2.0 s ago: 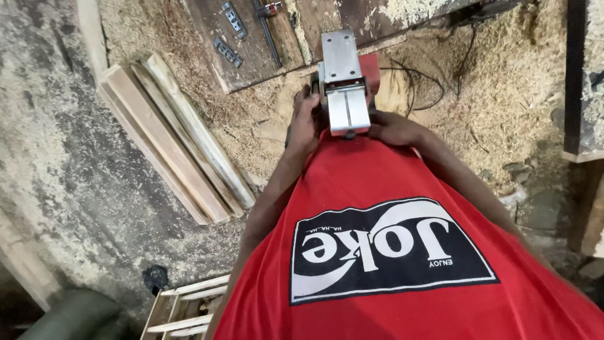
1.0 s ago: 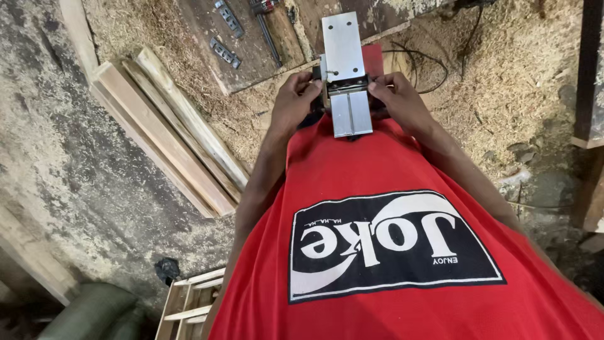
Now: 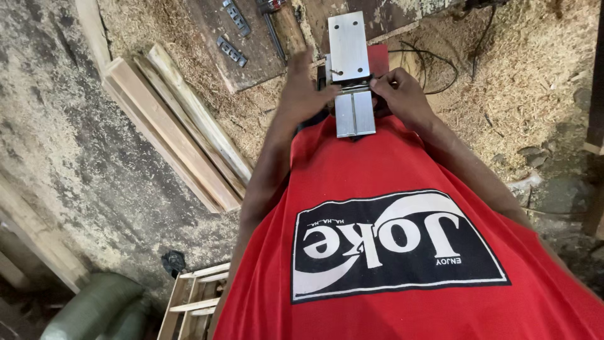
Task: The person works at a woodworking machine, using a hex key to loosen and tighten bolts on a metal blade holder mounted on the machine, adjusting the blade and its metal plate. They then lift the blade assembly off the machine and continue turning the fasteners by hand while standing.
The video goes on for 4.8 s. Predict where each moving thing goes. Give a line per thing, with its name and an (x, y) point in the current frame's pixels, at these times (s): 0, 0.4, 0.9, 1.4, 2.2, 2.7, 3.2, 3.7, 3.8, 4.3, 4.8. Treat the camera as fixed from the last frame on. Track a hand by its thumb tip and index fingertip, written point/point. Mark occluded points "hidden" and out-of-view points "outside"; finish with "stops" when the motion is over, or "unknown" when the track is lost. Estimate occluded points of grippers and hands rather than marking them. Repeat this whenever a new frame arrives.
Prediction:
metal blade holder plate with holes: (232, 51) (232, 51) (232, 51) (232, 51) (228, 54) (200, 83) (219, 80) (225, 85) (227, 84) (339, 71) (349, 79)
left hand: (337, 90)/(307, 47) (325, 82)/(319, 68) (339, 83)/(325, 57) (345, 79)/(345, 58) (243, 52)/(215, 36) (207, 82)/(194, 72) (222, 82)/(211, 73) (223, 94)/(214, 88) (221, 93)/(213, 87) (326, 74)/(325, 55) (335, 80)/(335, 64)
right hand: (374, 81)/(379, 87) (374, 80)/(380, 85) (374, 81)/(380, 84) (377, 79)/(383, 82) (436, 66)/(433, 69) (438, 120)/(437, 125) (433, 108)/(430, 115) (436, 93)/(435, 92) (435, 92)/(435, 86) (386, 68)/(379, 54) (368, 77)/(365, 69)

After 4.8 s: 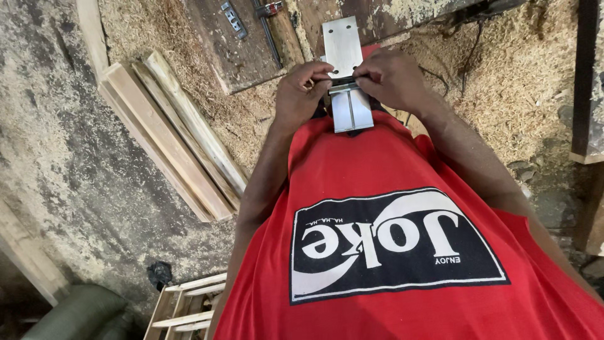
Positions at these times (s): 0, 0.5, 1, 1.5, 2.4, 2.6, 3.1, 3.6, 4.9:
left hand: (329, 84)/(329, 68) (330, 90)/(328, 83) (336, 84)/(337, 83) (332, 86)/(334, 84) (323, 89)/(327, 86) (322, 91)/(327, 88) (321, 94)/(331, 88) (317, 95)/(331, 88) (327, 96)/(341, 87)
right hand: (361, 82)/(358, 74) (362, 85)/(362, 80) (371, 78)/(369, 74) (371, 81)/(369, 79) (363, 83)/(363, 77) (364, 80)/(367, 76) (370, 84)/(366, 81) stops

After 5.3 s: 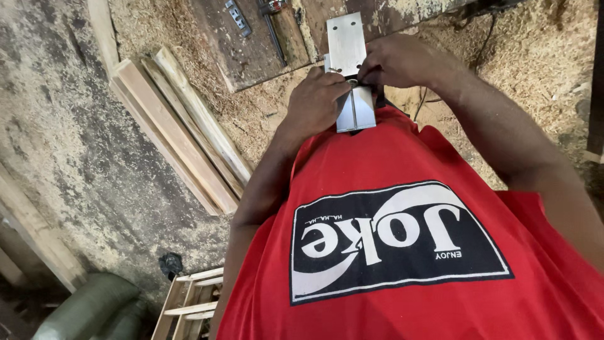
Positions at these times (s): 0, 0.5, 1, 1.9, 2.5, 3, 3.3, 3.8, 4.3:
left hand: (337, 96)/(348, 88) (330, 93)/(345, 88) (332, 89)/(345, 84) (348, 93)/(351, 94) (350, 95)/(352, 93) (344, 85)/(342, 75) (345, 86)/(342, 84) (340, 87)/(343, 84) (337, 86)/(335, 85)
right hand: (367, 82)/(361, 77) (363, 81)/(362, 77) (364, 77)/(370, 76) (370, 79)/(372, 76) (375, 80)/(377, 71) (375, 75)/(375, 71) (371, 76)/(369, 69) (369, 81)/(366, 72) (371, 82)/(364, 80)

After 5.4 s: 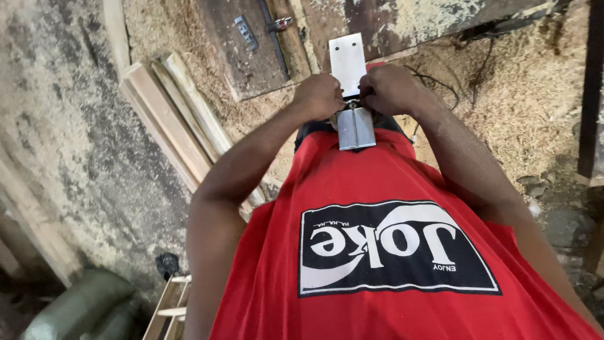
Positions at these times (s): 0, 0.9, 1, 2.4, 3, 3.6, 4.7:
red electric planer with silver sole: (352, 95) (363, 102) (361, 101) (356, 105) (354, 103) (357, 104) (361, 99)
metal blade holder plate with holes: (352, 103) (367, 111) (360, 110) (359, 114) (360, 112) (356, 111) (362, 105)
left hand: (339, 107)/(334, 101) (350, 112)/(351, 111) (341, 93)/(349, 89) (347, 110)/(347, 107) (357, 107)/(353, 108) (303, 68)/(299, 63) (347, 109)/(338, 89)
right hand: (369, 102)/(365, 96) (377, 109)/(380, 104) (377, 110)/(380, 105) (374, 106)/(381, 112) (372, 105)/(377, 112) (378, 105)/(382, 109) (380, 96)/(385, 102)

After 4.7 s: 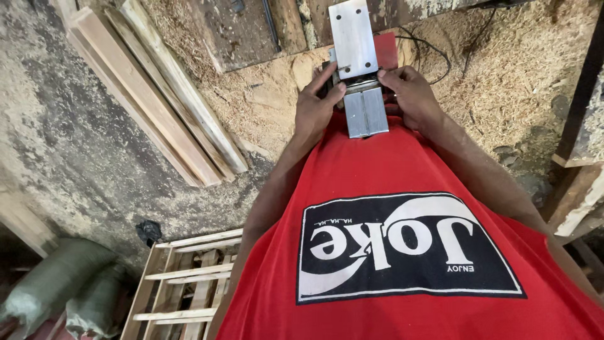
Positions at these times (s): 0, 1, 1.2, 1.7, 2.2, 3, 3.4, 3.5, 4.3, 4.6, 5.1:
left hand: (345, 86)/(335, 62) (344, 90)/(335, 75) (345, 89)/(337, 73) (346, 89)/(338, 74) (345, 90)/(339, 82) (346, 91)/(345, 91) (347, 91)/(345, 90) (347, 91)/(345, 90) (330, 78)/(324, 77) (334, 84)/(324, 78) (343, 93)/(319, 77)
right hand: (381, 72)/(385, 78) (380, 73)/(385, 82) (382, 74)/(385, 82) (380, 72)/(385, 81) (382, 83)/(381, 77) (382, 83)/(380, 78) (384, 82)/(383, 77) (384, 82)/(383, 78) (378, 86)/(377, 76) (380, 90)/(375, 80) (378, 93)/(373, 86)

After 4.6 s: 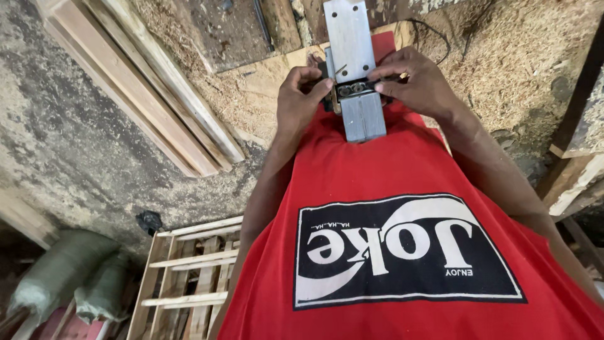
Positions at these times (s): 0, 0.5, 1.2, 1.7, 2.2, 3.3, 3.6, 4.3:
red electric planer with silver sole: (357, 77) (356, 79) (355, 75) (351, 72) (348, 71) stops
left hand: (330, 82)/(320, 74) (340, 91)/(315, 73) (302, 20)/(296, 9) (290, 21)/(289, 20) (338, 76)/(338, 68) (349, 78)/(338, 78) (350, 79)/(337, 77) (350, 83)/(352, 77)
right hand: (378, 87)/(374, 77) (377, 91)/(372, 83) (386, 78)/(387, 72) (382, 75)/(381, 68) (367, 75)/(379, 68) stops

